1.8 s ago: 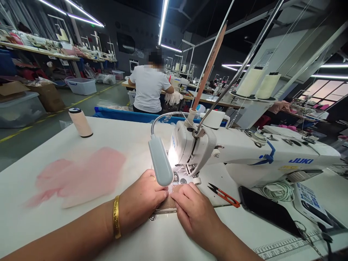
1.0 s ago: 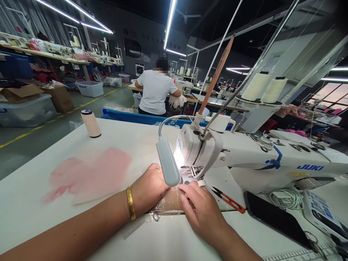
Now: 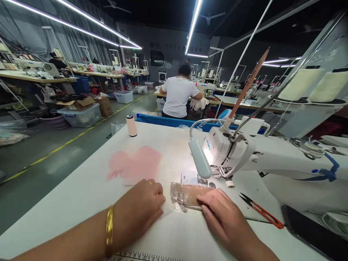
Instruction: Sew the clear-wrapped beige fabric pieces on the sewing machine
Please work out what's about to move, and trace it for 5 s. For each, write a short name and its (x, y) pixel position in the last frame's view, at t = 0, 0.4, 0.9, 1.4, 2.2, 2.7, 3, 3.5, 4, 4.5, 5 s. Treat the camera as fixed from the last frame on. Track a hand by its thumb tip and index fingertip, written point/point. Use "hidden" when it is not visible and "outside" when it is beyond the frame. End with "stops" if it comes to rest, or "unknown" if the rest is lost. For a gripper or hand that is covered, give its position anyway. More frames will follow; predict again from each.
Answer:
sheer pale fabric piece: (166, 211) (184, 226) (200, 211) (197, 194) (201, 194) (203, 193) (207, 193) (193, 191) (190, 191) (198, 191) (198, 191)
left hand: (161, 207)/(161, 210) (174, 221)/(184, 227) (193, 192)/(189, 191) (189, 193)/(188, 191) (193, 181)/(179, 185) (196, 186)/(201, 186) (197, 188)/(192, 193) (192, 190)/(190, 184) (188, 179)/(191, 172) (199, 188)/(200, 198) (200, 187)/(200, 198)
right hand: (206, 207)/(197, 202) (202, 227)/(192, 231) (213, 234)/(211, 224) (207, 196)/(208, 201) (217, 184)/(220, 192) (211, 187)/(211, 190) (220, 194)/(218, 196) (216, 230)/(211, 221) (203, 226)/(202, 231) stops

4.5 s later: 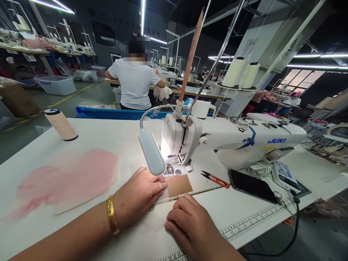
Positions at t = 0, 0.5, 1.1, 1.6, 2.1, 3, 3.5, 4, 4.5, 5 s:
left hand: (163, 185)/(165, 194) (163, 184)/(165, 194) (163, 183)/(165, 193) (162, 185)/(165, 192) (162, 191)/(161, 197) (160, 182)/(161, 181) (159, 183)/(161, 183) (159, 183)/(163, 186) (163, 187)/(165, 189) (161, 185)/(167, 188)
right hand: (170, 219)/(170, 226) (170, 220)/(170, 227) (171, 218)/(171, 226) (171, 218)/(172, 227) (174, 205)/(166, 203) (172, 191)/(165, 193) (172, 193)/(167, 197) (174, 196)/(167, 191) (180, 221)/(176, 210) (182, 234)/(176, 209)

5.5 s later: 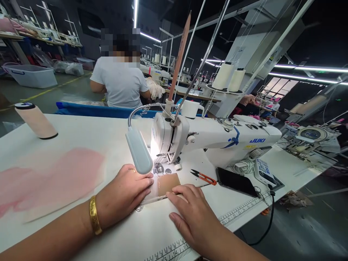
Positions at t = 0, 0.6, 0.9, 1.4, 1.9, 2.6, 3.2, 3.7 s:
right hand: (174, 211)/(167, 199) (173, 206)/(164, 207) (184, 198)/(178, 204) (168, 211)/(151, 209) (205, 187)/(196, 188) (169, 197)/(169, 202) (195, 181)/(191, 190) (211, 176)/(207, 185)

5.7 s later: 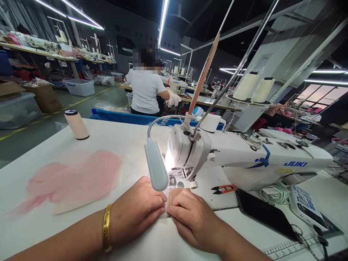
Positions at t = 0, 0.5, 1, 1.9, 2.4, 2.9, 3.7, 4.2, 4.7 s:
sheer pale fabric piece: (166, 199) (166, 198) (166, 195) (166, 198) (167, 191) (170, 187) hidden hidden (143, 129)
right hand: (178, 215)/(166, 217) (178, 212)/(165, 211) (179, 209)/(165, 208) (178, 209)/(169, 213) (176, 202)/(168, 203) (182, 192)/(174, 182) (181, 196)/(174, 188) (178, 197)/(172, 193) (176, 199)/(170, 197)

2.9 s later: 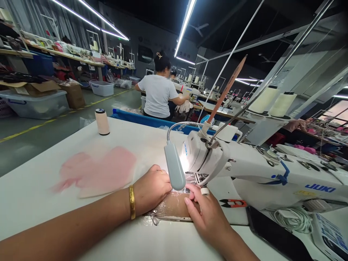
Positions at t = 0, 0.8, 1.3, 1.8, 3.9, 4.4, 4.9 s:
sheer pale fabric piece: (177, 191) hidden hidden (158, 130) (158, 130) hidden hidden
sheer pale fabric piece: hidden hidden hidden (114, 177) (169, 225) (176, 205) (175, 205)
right hand: (191, 196)/(183, 186) (189, 201)/(182, 192) (186, 201)/(180, 197) (184, 203)/(178, 200) (179, 229)/(184, 223) (192, 203)/(194, 205) (195, 200)/(196, 201)

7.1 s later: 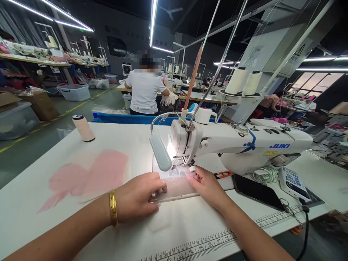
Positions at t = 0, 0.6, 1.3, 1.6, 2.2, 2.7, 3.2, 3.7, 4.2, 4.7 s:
sheer pale fabric piece: (174, 187) (155, 189) hidden hidden (160, 189) (162, 188) (165, 190) (165, 189) stops
left hand: (153, 206)/(161, 200) (166, 168)/(161, 184) unknown
right hand: (188, 176)/(194, 181) (176, 202)/(169, 189) (174, 222)/(173, 228) (169, 215)/(170, 222) (170, 213)/(170, 218) (170, 213)/(170, 220) (171, 214)/(170, 220) (173, 207)/(170, 207) (178, 188)/(171, 191) (178, 188)/(170, 189)

